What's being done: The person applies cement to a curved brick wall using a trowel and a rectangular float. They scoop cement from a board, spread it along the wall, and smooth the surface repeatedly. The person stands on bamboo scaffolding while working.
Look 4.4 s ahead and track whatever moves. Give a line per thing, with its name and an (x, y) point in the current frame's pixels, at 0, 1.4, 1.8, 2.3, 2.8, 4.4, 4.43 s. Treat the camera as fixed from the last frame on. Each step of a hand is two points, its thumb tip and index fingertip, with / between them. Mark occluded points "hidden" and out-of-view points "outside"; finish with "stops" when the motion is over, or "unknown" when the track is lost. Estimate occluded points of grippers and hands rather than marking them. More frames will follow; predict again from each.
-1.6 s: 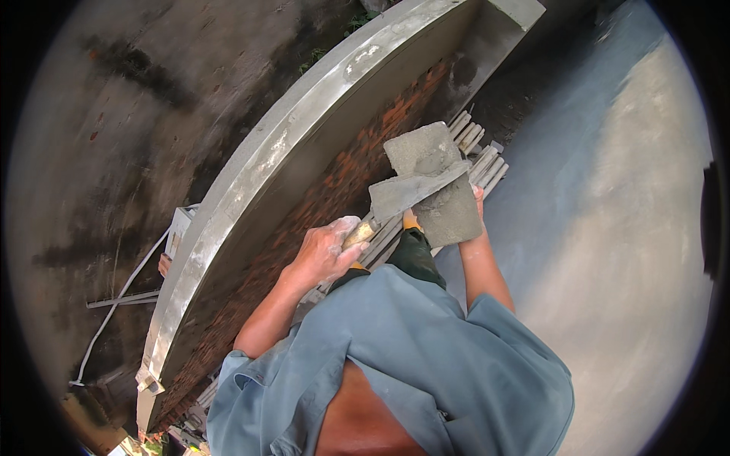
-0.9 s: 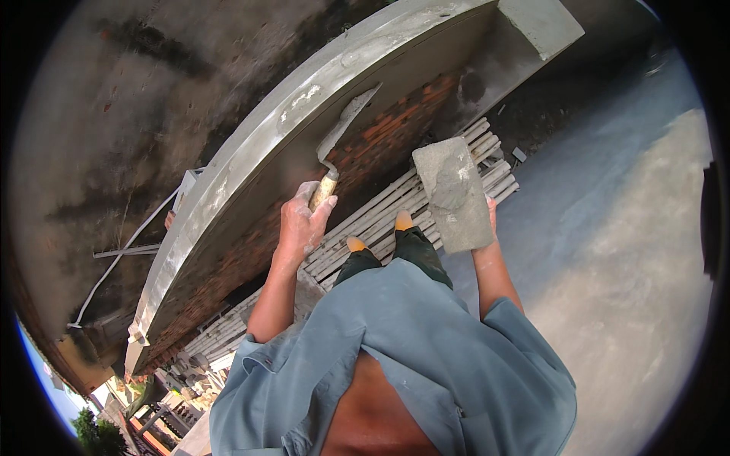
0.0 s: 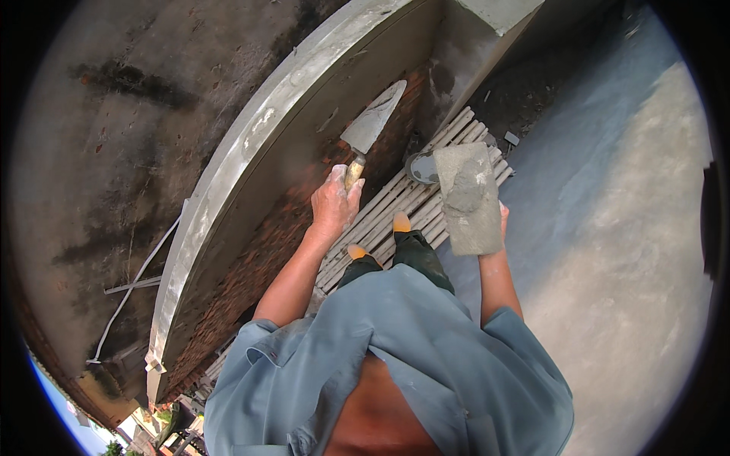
pointed steel trowel with wooden handle: (367, 129) (406, 124) (382, 175) (347, 198) (320, 210) (323, 219) (319, 218)
rectangular white plastering float: (469, 198) (466, 169) (427, 168) (406, 174) (408, 229) (370, 191) (375, 185)
left hand: (359, 181)/(346, 172) (383, 173)/(375, 168) (371, 223)/(378, 231) (343, 265)/(338, 246) (308, 246)/(296, 230) (310, 249)/(320, 265) (305, 251)/(315, 267)
right hand: (498, 203)/(474, 188) (497, 174)/(473, 161) (434, 165)/(424, 152) (440, 171)/(409, 164) (437, 223)/(411, 218) (367, 192)/(382, 176) (371, 185)/(388, 169)

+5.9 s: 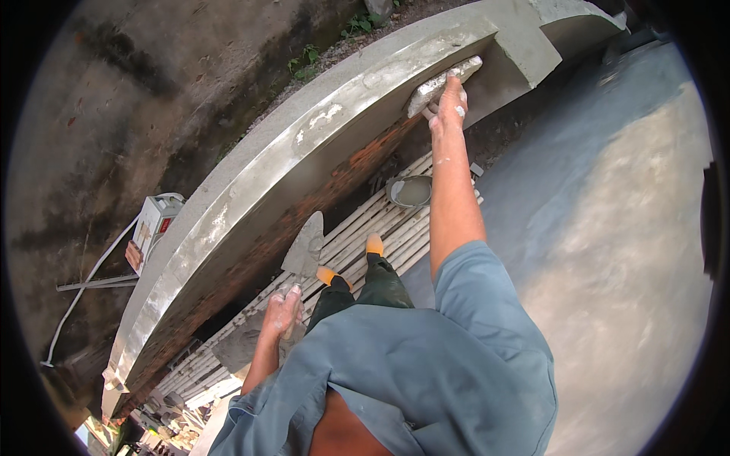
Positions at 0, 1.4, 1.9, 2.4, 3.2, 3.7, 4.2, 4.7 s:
pointed steel trowel with wooden handle: (301, 258) (382, 253) (377, 218) (432, 193) (433, 104) (454, 90) (447, 99) (438, 100)
rectangular white plastering float: (443, 84) (441, 214) (464, 194) (472, 181) (484, 199) (486, 188) (486, 195) (489, 196)
left hand: (297, 287)/(300, 300) (342, 283)/(338, 268) (364, 264)/(358, 257) (412, 228)/(406, 212) (435, 137)/(426, 134) (454, 119)/(446, 122) (446, 140)/(433, 133) (444, 134)/(430, 131)
right hand: (445, 76)/(446, 83) (463, 228)/(447, 209) (488, 207)/(469, 191) (480, 192)/(476, 169) (494, 206)/(483, 191) (500, 195)/(486, 179) (499, 202)/(486, 186) (503, 201)/(489, 186)

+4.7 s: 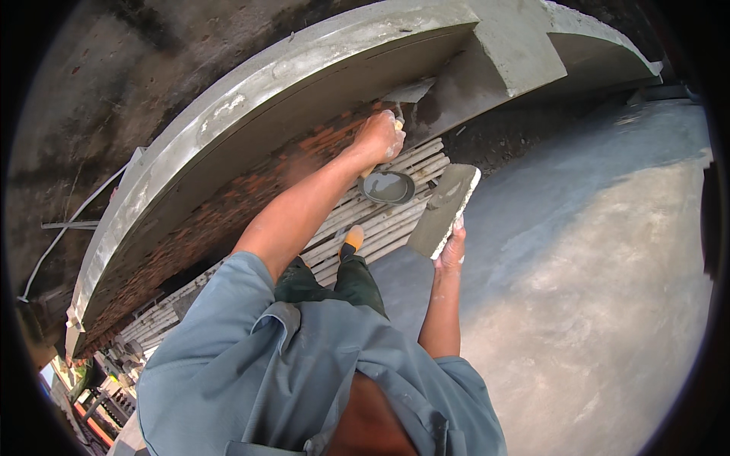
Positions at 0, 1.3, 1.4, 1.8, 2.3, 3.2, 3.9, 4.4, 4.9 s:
pointed steel trowel with wooden handle: (404, 95) (385, 195) (397, 194) (425, 156) (441, 98) (461, 105) (446, 117) (416, 151) (291, 241)
rectangular white plastering float: (445, 211) (457, 181) (449, 179) (450, 211) (458, 228) (451, 229) (449, 225) (447, 218) (426, 123)
left hand: (402, 133)/(389, 128) (355, 229)/(347, 216) (361, 228)/(354, 217) (391, 192)/(389, 178) (417, 130)/(410, 118) (440, 135)/(434, 123) (431, 145)/(423, 134) (397, 178)/(390, 167) (284, 262)/(277, 260)
right hand: (457, 221)/(449, 199) (463, 197)/(464, 167) (450, 195)/(460, 166) (454, 219)/(458, 200) (464, 235)/(462, 221) (459, 237)/(455, 222) (458, 232)/(453, 217) (456, 226)/(451, 209) (422, 129)/(443, 121)

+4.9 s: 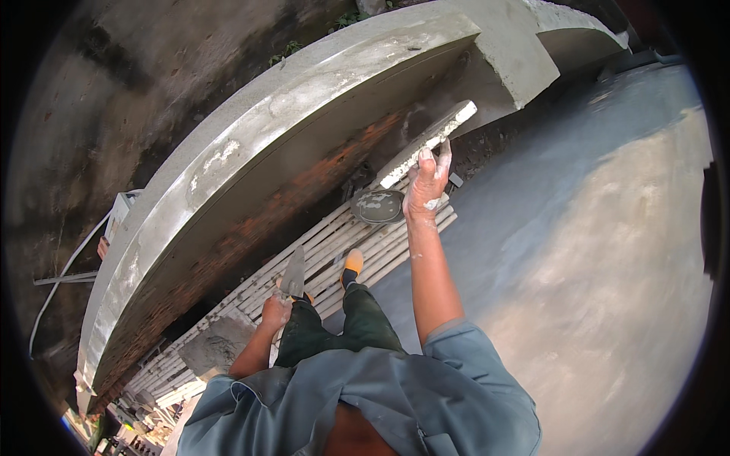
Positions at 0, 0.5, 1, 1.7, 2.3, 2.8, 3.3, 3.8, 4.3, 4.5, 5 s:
pointed steel trowel with wooden handle: (293, 279) (272, 301) (275, 292) (277, 302) (280, 301) (280, 299) (279, 298) (283, 301) (275, 301) (282, 295) (276, 302)
rectangular white plastering float: (427, 144) (380, 128) (441, 73) (399, 118) (389, 123) (413, 100) (437, 82) (440, 86) (429, 93) (453, 65) (388, 112)
left hand: (290, 302)/(282, 300) (273, 320)/(264, 318) (274, 313)/(266, 308) (276, 322)/(272, 322) (278, 319)/(273, 317) (277, 318)/(272, 317) (276, 317)/(271, 315) (279, 318)/(275, 317) (273, 317)/(268, 316) (279, 314)/(274, 312) (275, 319)/(268, 313)
right hand: (426, 152)/(442, 139) (376, 129)/(397, 125) (423, 83)/(472, 68) (392, 121)/(421, 112) (384, 122)/(418, 111) (392, 108)/(442, 89) (417, 89)/(464, 71) (419, 96)/(457, 83) (416, 101)/(451, 87) (437, 72)/(479, 57) (368, 124)/(413, 103)

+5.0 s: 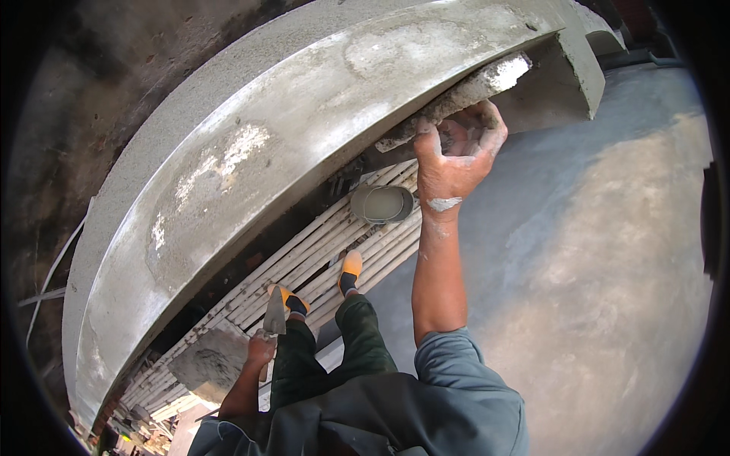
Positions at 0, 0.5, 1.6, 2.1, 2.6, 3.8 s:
pointed steel trowel with wooden handle: (274, 319) (268, 319) (228, 330) (226, 331) (234, 321) (233, 328)
rectangular white plastering float: (456, 100) (457, 100) (321, 182) (441, 91) (437, 103) (339, 173)
left hand: (276, 338)/(265, 332) (268, 340)/(260, 336) (230, 351)/(224, 348) (230, 353)/(224, 351) (236, 344)/(230, 341) (234, 349)/(228, 346)
right hand: (431, 114)/(485, 93) (459, 88)/(495, 87) (323, 178)/(375, 156) (438, 105)/(470, 92) (468, 78)/(453, 91) (374, 141)/(372, 145)

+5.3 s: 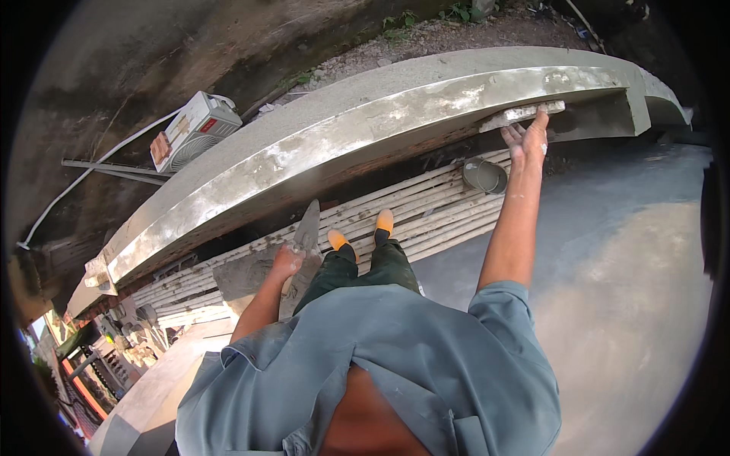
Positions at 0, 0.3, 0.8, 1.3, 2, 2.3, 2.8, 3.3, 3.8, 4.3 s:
pointed steel trowel with wooden handle: (306, 235) (306, 238) (304, 239) (257, 256) (263, 252) (257, 261) (264, 262) (218, 283) (209, 324) (212, 291)
rectangular white plastering float: (521, 115) (444, 134) (382, 152) (305, 180) (343, 163) (302, 180) (327, 169) (267, 256) (230, 304) (265, 304)
left hand: (304, 252)/(294, 252) (307, 255)/(298, 256) (305, 258)/(297, 252) (258, 272)/(255, 271) (262, 270)/(258, 265) (258, 277)/(254, 273) (263, 277)/(260, 273) (228, 294)/(229, 296) (224, 324)/(226, 323) (246, 307)/(248, 294)
right hand: (537, 104)/(526, 115) (472, 117)/(463, 126) (405, 141)/(400, 147) (307, 178)/(329, 171) (347, 156)/(370, 159) (315, 174)/(327, 176) (333, 167)/(350, 164) (258, 243)/(271, 245) (225, 312)/(226, 281) (259, 303)/(260, 293)

